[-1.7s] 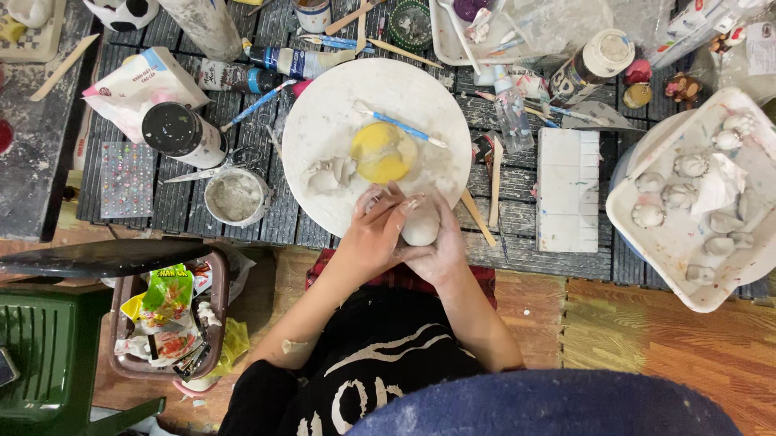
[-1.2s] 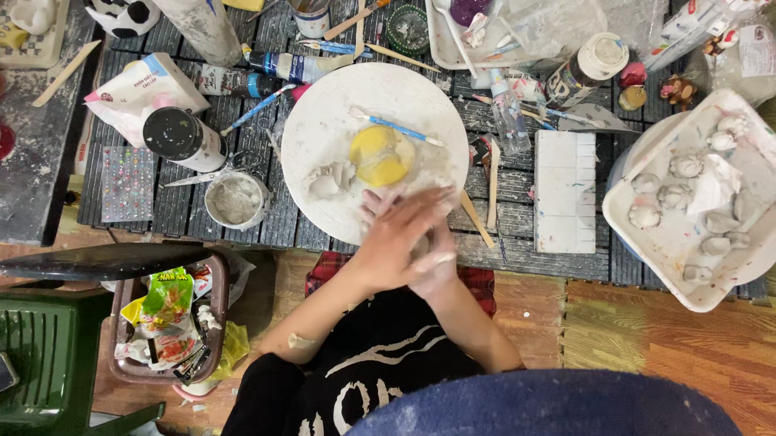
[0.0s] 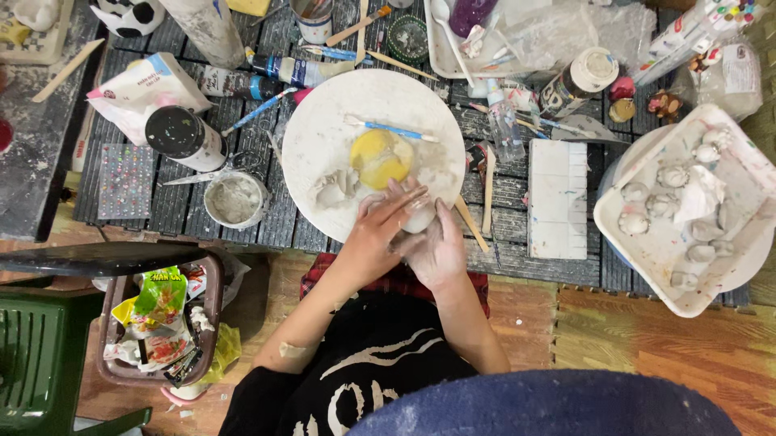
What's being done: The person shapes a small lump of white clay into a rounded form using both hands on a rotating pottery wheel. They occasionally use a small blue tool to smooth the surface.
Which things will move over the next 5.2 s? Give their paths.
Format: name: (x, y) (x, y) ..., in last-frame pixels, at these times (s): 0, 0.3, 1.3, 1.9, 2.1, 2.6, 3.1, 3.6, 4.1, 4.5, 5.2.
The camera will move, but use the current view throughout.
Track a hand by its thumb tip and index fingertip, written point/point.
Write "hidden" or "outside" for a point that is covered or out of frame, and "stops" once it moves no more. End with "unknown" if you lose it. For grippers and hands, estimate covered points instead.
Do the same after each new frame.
smooth clay ball: (418, 217) (413, 218) (401, 243) (409, 240) (419, 228) (438, 231) (417, 221) (412, 223) stops
left hand: (418, 242)/(421, 200) (412, 247)/(411, 191) (359, 199)/(408, 158) (350, 239)/(388, 156) (343, 232)/(366, 161) (435, 274)/(424, 214) (412, 241)/(412, 207) (409, 238)/(408, 206) (404, 235)/(408, 210) (405, 239)/(408, 214) (363, 237)/(364, 164)
right hand: (442, 197)/(408, 177) (421, 221)/(419, 188) (420, 252)/(406, 201) (433, 241)/(415, 196) (456, 203)/(419, 178) (473, 229)/(456, 186) (432, 225)/(417, 189) (426, 216)/(417, 188) (438, 215)/(414, 190) (441, 209)/(417, 189) (422, 221)/(398, 196)

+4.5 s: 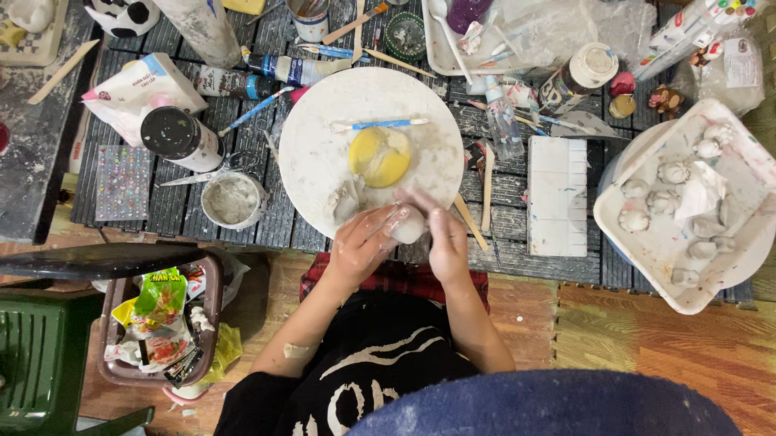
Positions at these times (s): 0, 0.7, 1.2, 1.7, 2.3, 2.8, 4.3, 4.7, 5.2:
smooth clay ball: (407, 225) (403, 224) (394, 236) (405, 229) (405, 236) (410, 251) (399, 220) (375, 230) (410, 248)
left hand: (399, 238)/(402, 213) (356, 238)/(357, 163) (329, 233)/(383, 167) (404, 246)/(405, 213) (407, 247)/(412, 228) (411, 261)/(419, 231) (404, 256)/(398, 206) (333, 196)/(389, 186) (415, 229)/(420, 209)
right hand: (435, 208)/(411, 188) (416, 220)/(392, 194) (410, 240)/(397, 202) (419, 239)/(418, 192) (396, 254)/(407, 206) (409, 271)/(404, 227) (397, 234)/(405, 201) (403, 249)/(404, 210) (454, 244)/(435, 184)

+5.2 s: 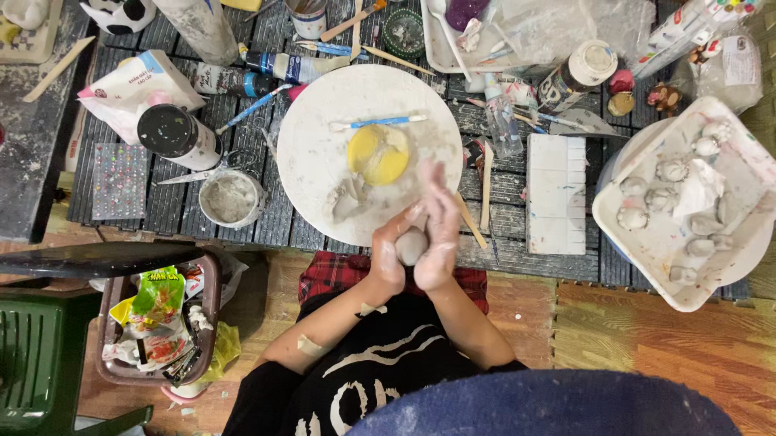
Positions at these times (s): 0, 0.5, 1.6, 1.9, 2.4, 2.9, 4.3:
smooth clay ball: (411, 246) (424, 240) (402, 223) (405, 223) (405, 228) (402, 232) (401, 223)
left hand: (416, 227)/(421, 206) (442, 264)/(429, 209) (415, 249)/(411, 198) (415, 260)/(413, 201) (409, 242)/(415, 207) (415, 248)/(417, 218) (412, 247)/(399, 198)
right hand: (456, 242)/(437, 182) (534, 206)/(512, 175) (442, 227)/(401, 211) (426, 234)/(398, 214) (413, 245)/(403, 213) (427, 230)/(407, 205) (405, 238)/(394, 209)

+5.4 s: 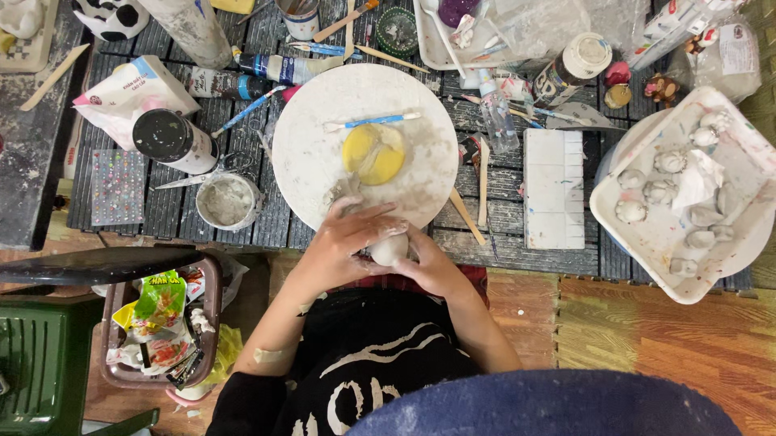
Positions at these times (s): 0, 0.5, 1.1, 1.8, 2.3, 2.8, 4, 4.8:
smooth clay ball: (389, 247) (394, 247) (391, 240) (363, 235) (341, 265) stops
rough clay lump: (343, 193) (343, 193) (343, 193) (343, 193) (327, 199) (317, 202) (306, 189) (335, 225)
small clay piece: hidden hidden hidden hidden hidden (357, 181) (411, 189) hidden
left hand: (395, 270)/(400, 230) (392, 275)/(406, 230) (394, 268)/(403, 221) (373, 255)/(364, 205) (332, 203)/(318, 189) (329, 204)/(322, 186) (315, 189)/(309, 171) (356, 239)/(394, 174)
right hand: (392, 265)/(387, 224) (391, 255)/(386, 222) (435, 226)/(393, 212) (350, 197)/(338, 160) (346, 191)/(340, 173) (349, 189)/(349, 177) (431, 153)/(414, 179) (401, 314)/(391, 235)

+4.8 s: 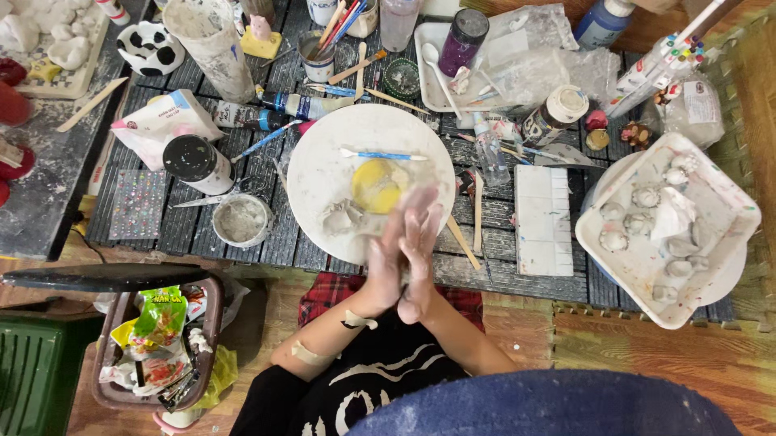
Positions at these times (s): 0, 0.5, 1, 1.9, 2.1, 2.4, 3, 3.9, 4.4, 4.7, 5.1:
small clay piece: hidden hidden (414, 286) (434, 250) (426, 246) (428, 247) (426, 248) (416, 248) (413, 262) (378, 275) hidden
left hand: (374, 240)/(408, 189) (383, 282)/(420, 212) (424, 298)/(424, 202) (435, 261)/(433, 243) (419, 256)/(419, 238) (422, 261)/(413, 240) (420, 260)/(413, 240) (409, 255)/(403, 241) (393, 264)/(398, 238) (356, 199)/(427, 202) (375, 225)/(421, 191)
right hand: (411, 312)/(405, 237) (407, 305)/(425, 228) (465, 236)/(439, 220) (452, 241)/(457, 194) (437, 254)/(442, 216) (429, 254)/(429, 240) (428, 256)/(424, 239) (416, 254)/(415, 247) (420, 262)/(422, 249) (389, 271)/(394, 243) (388, 243)/(376, 205)

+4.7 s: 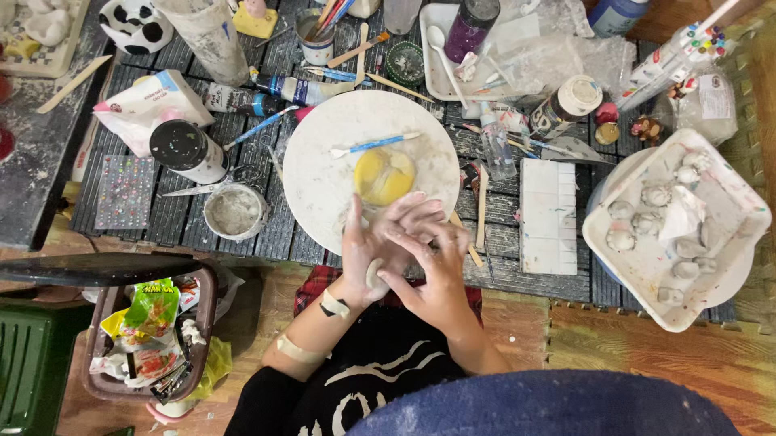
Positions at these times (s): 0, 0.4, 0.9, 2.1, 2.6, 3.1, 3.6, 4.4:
small clay piece: (375, 274) hidden hidden (428, 280) (420, 280) (412, 280) (418, 240) (452, 216)
left hand: (352, 195)/(426, 198) (373, 225)/(421, 187) (366, 245)/(434, 216) (363, 264)/(404, 214) (367, 233)/(428, 174) (322, 211)/(393, 162) (419, 250)/(412, 239) (397, 257)/(382, 224)
right hand: (386, 269)/(392, 241) (387, 245)/(374, 203) (428, 252)/(373, 240) (502, 254)/(431, 245) (441, 286)/(378, 223) (496, 262)/(437, 245) (453, 222)/(442, 206) (447, 220)/(452, 208)

